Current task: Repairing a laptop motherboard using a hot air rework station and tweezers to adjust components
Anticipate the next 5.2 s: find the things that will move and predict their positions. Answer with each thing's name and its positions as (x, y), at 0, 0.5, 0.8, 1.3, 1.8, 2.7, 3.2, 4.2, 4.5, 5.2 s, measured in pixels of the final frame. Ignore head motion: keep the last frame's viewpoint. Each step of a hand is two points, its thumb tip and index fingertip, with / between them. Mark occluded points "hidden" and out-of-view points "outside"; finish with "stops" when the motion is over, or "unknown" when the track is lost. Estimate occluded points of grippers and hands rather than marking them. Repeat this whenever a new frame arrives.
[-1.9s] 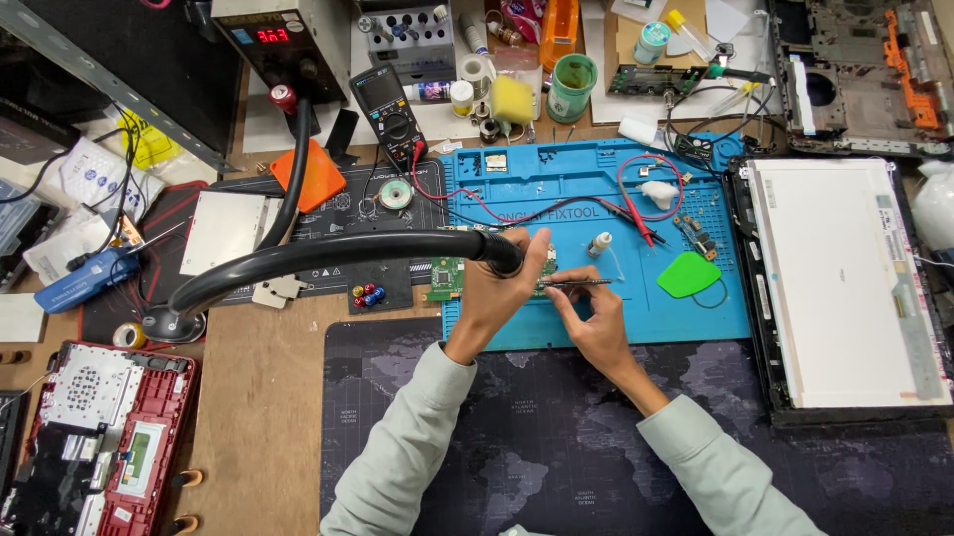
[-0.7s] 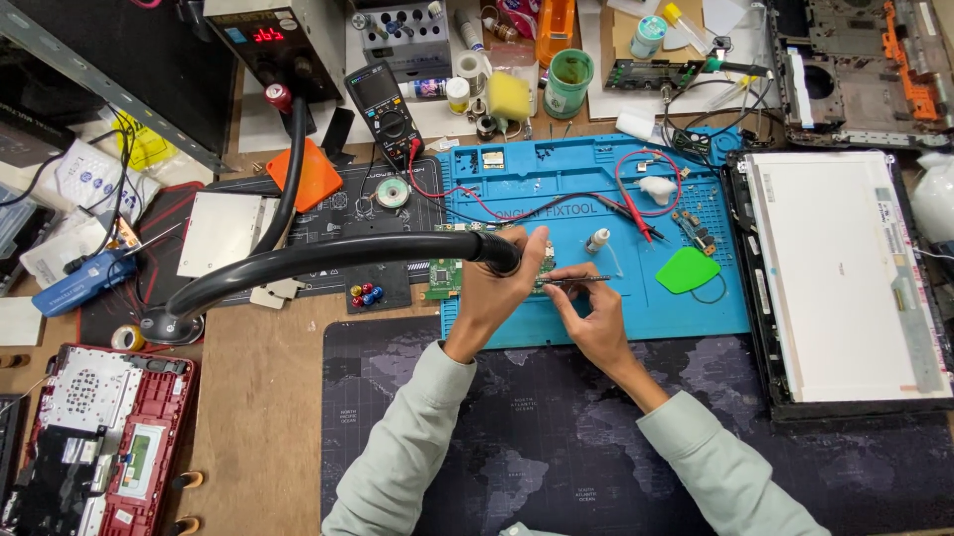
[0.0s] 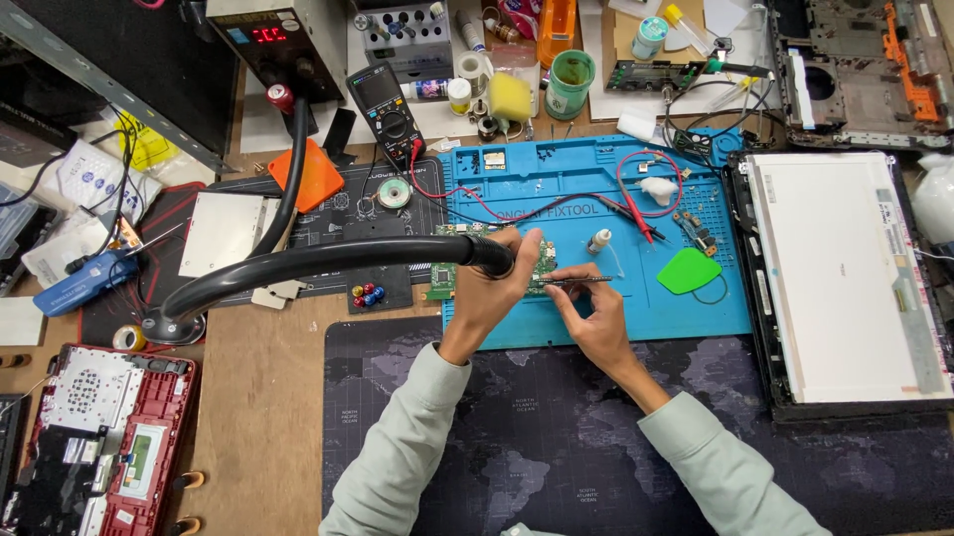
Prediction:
black hot air gun with hose: (496, 261) (473, 257) (433, 261) (416, 256) (416, 254) (452, 262) (500, 263) (470, 256) (475, 254) (500, 244)
metal tweezers: (574, 280) (583, 279) (591, 275) (561, 163) (544, 156) (669, 210) (630, 220) (641, 130) (597, 243) (581, 281)
small needle-tip flux bottle: (599, 241) (599, 241) (599, 241) (599, 241) (599, 241) (599, 241) (602, 235) (602, 149) (602, 118) (602, 118)
left hand: (539, 231)/(518, 277) (521, 227)/(503, 276) (482, 221)/(475, 276) (465, 216)/(460, 270) (461, 213)/(454, 269) (500, 228)/(488, 281) (546, 232)/(525, 285) (522, 219)/(510, 274) (522, 222)/(504, 276) (544, 221)/(518, 269)
right hand: (551, 284)/(552, 276) (555, 281)/(556, 274) (559, 280)/(565, 271) (548, 176)/(551, 164) (538, 167)/(534, 156) (648, 205)/(637, 212) (599, 246)/(607, 229) (643, 155)/(625, 138) (578, 249)/(576, 228) (559, 282)/(563, 279)

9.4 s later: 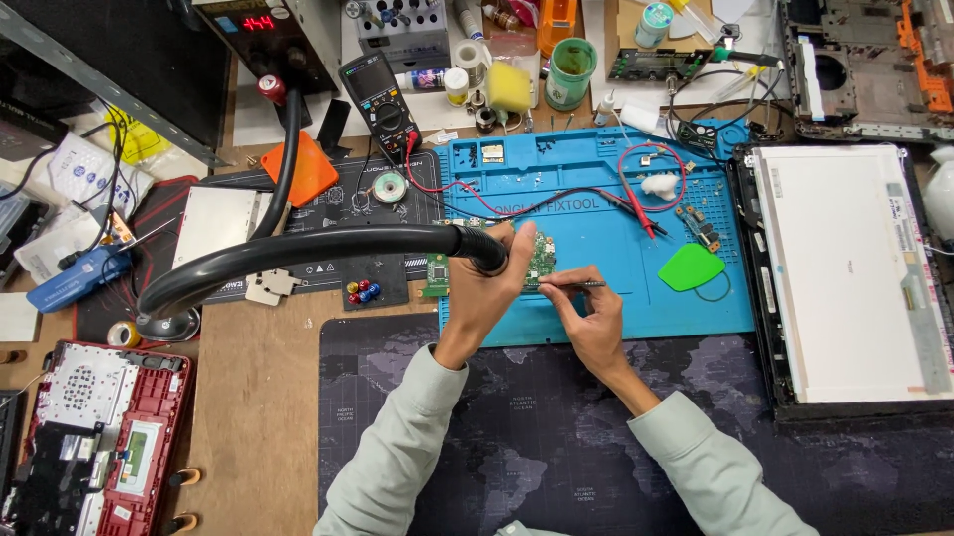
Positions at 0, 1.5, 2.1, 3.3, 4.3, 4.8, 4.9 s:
black hot air gun with hose: (489, 255) (485, 254) (487, 252) (488, 259) (425, 254) stops
metal tweezers: (571, 283) (570, 284) (570, 283) (571, 285) (575, 197) (555, 166) (555, 168)
left hand: (533, 226)/(510, 276) (530, 225)/(509, 276) (532, 224)/(511, 275) (533, 227)/(511, 277) (474, 214)/(468, 271) (466, 210)/(462, 266) (465, 210)/(461, 266)
right hand: (543, 283)/(549, 281) (545, 281)/(550, 281) (544, 283)/(549, 283) (543, 284)/(549, 282) (552, 194)/(566, 195) (540, 162)/(550, 162) (540, 164)/(548, 162)

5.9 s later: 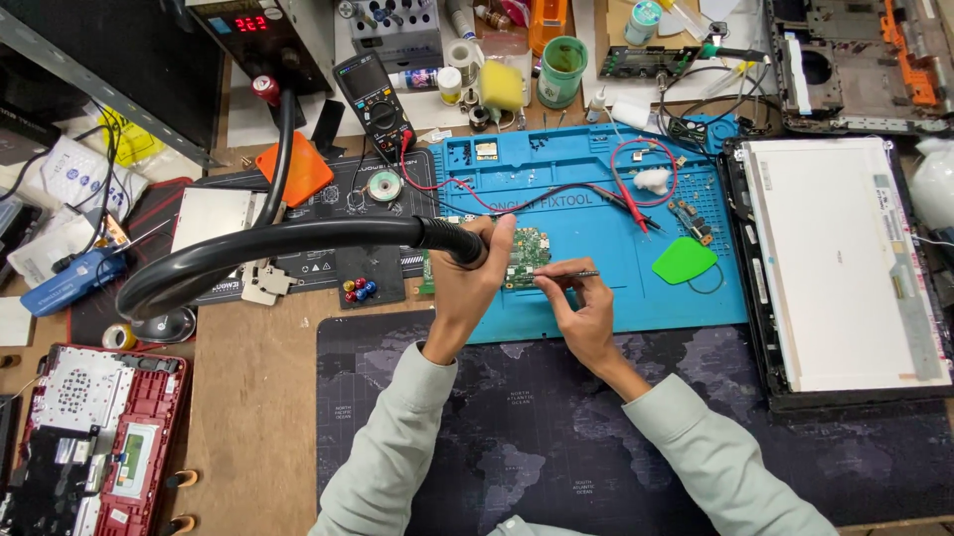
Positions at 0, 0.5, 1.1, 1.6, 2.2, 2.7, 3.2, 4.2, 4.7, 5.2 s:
black hot air gun with hose: (468, 249) (480, 246) (476, 245) (477, 244) (477, 248) (480, 248) (478, 249) (477, 250) (461, 246) (444, 244)
metal tweezers: (563, 275) (561, 276) (561, 276) (561, 277) (560, 277) (561, 278) (561, 277) (560, 278) (575, 265) (553, 163)
left hand: (514, 217)/(494, 271) (522, 214)/(505, 267) (518, 214)/(501, 265) (518, 214)/(501, 265) (520, 216)/(501, 269) (521, 218)/(502, 269) (520, 217)/(501, 269) (519, 218)/(502, 267) (505, 212)/(486, 265) (487, 204)/(476, 259)
right hand: (538, 276)/(545, 272) (535, 277)/(542, 275) (533, 278)/(541, 276) (532, 279)/(541, 277) (534, 278)/(541, 276) (532, 279)/(541, 277) (534, 279)/(541, 276) (533, 279)/(540, 277) (548, 263)/(555, 262) (538, 159)/(550, 158)

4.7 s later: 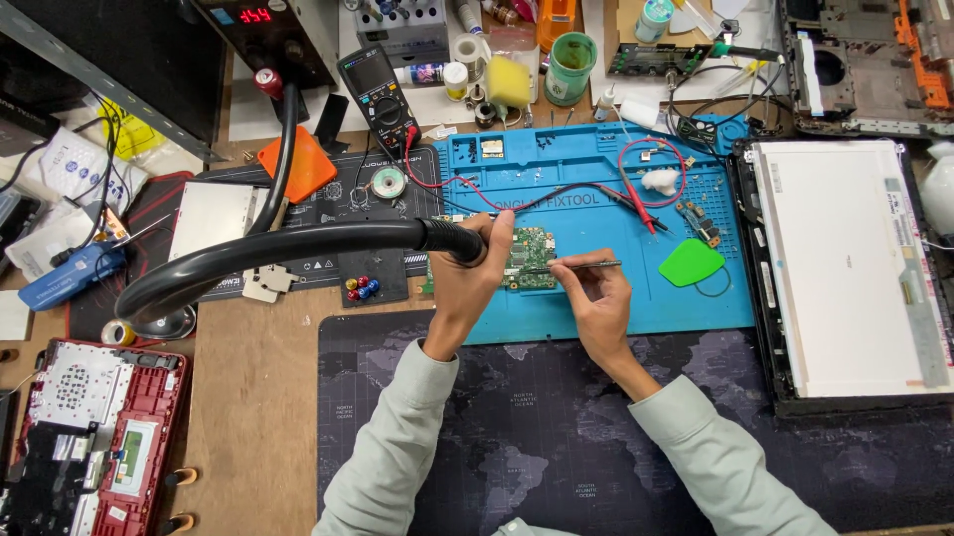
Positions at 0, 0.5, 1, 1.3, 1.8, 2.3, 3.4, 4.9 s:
black hot air gun with hose: (467, 247) (450, 245) (448, 243) (446, 245) (471, 250) stops
metal tweezers: (581, 266) (559, 162) (549, 161) (573, 168) (576, 271) (566, 272) stops
left hand: (512, 213)/(492, 267) (494, 205)/(482, 261) (492, 203)/(480, 259) (492, 205)/(480, 261) (517, 218)/(497, 270) stops
right hand: (554, 265)/(561, 264) (545, 158)/(557, 157) (536, 155)/(544, 155) (558, 165)/(567, 162) (549, 271)/(557, 269) (541, 275)/(547, 271) stops

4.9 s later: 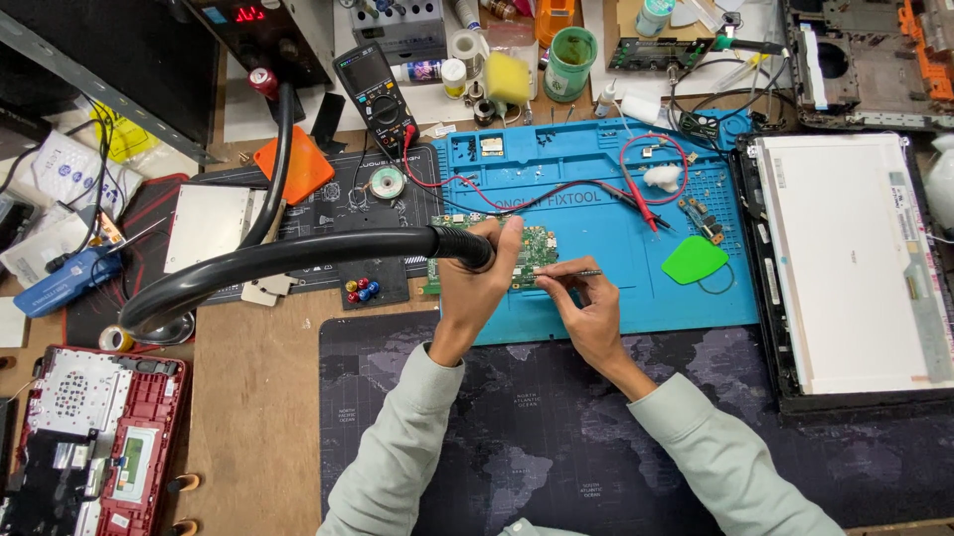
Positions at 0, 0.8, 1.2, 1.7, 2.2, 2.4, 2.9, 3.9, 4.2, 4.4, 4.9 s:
black hot air gun with hose: (477, 253) (478, 252) (460, 250) (411, 266) (406, 261) (401, 266) (418, 306) (401, 284) (354, 301) (307, 301) (111, 246)
metal tweezers: (568, 274) (567, 274) (576, 271) (566, 170) (553, 159) (559, 157) (594, 260) (579, 284) stops
left hand: (519, 218)/(500, 272) (524, 219)/(500, 273) (508, 214)/(494, 270) (463, 220)/(458, 281) (459, 216)/(456, 275) (451, 221)/(451, 283) (420, 247)/(430, 309) (426, 435)/(381, 363) (323, 393)/(287, 339) (282, 402)/(221, 340) (31, 412)/outside
right hand: (543, 275)/(548, 273) (541, 277)/(548, 273) (546, 273)/(554, 270) (549, 167)/(560, 165) (542, 155)/(550, 156) (549, 154)/(557, 152) (585, 260)/(593, 237) (390, 302)/(365, 293) (336, 329)/(323, 317) (264, 426)/(282, 422) (243, 465)/(215, 447)

